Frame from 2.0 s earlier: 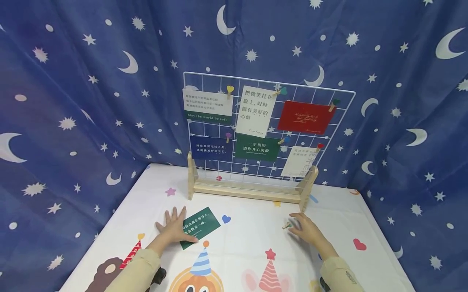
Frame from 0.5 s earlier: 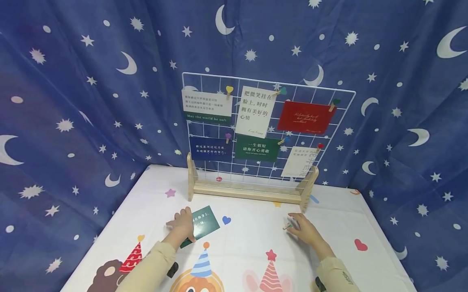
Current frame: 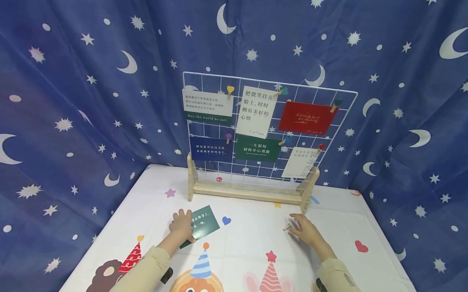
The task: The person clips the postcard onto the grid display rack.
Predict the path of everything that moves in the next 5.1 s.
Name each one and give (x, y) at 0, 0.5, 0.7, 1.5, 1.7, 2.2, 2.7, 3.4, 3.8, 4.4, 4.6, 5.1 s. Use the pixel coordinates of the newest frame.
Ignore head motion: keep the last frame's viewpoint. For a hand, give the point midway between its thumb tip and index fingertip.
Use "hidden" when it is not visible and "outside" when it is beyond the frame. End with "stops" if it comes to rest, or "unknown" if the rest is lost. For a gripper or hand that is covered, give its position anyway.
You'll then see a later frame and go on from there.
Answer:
green postcard with white text: (197, 226) (199, 226) (201, 227) (200, 222) (199, 221) (197, 226) (204, 220) (210, 219) (215, 214) (222, 210) (224, 210) (229, 207)
left hand: (192, 227) (194, 223) (193, 222) (187, 221) (191, 226) (187, 227) (193, 222) (200, 221) (205, 216) (212, 212) (214, 211) (219, 209)

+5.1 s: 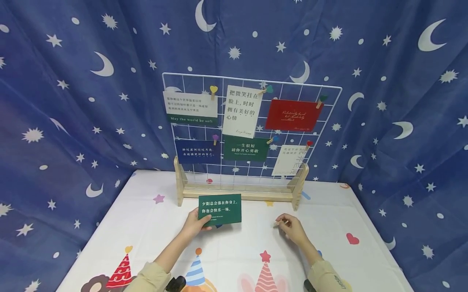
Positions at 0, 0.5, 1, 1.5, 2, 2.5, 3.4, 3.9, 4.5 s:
green postcard with white text: (220, 210) (223, 208) (225, 204) (229, 201) (230, 198) (237, 193) (242, 185) (239, 180) (239, 179)
small wooden clip: (277, 225) (277, 223) (277, 214) (273, 214) (270, 212) (267, 201) (263, 178) (262, 169) (262, 164)
left hand: (210, 212) (213, 210) (215, 209) (215, 206) (218, 202) (224, 197) (228, 189) (226, 185) (227, 182)
right hand: (277, 222) (277, 222) (276, 215) (274, 216) (271, 213) (269, 201) (265, 180) (264, 169) (264, 164)

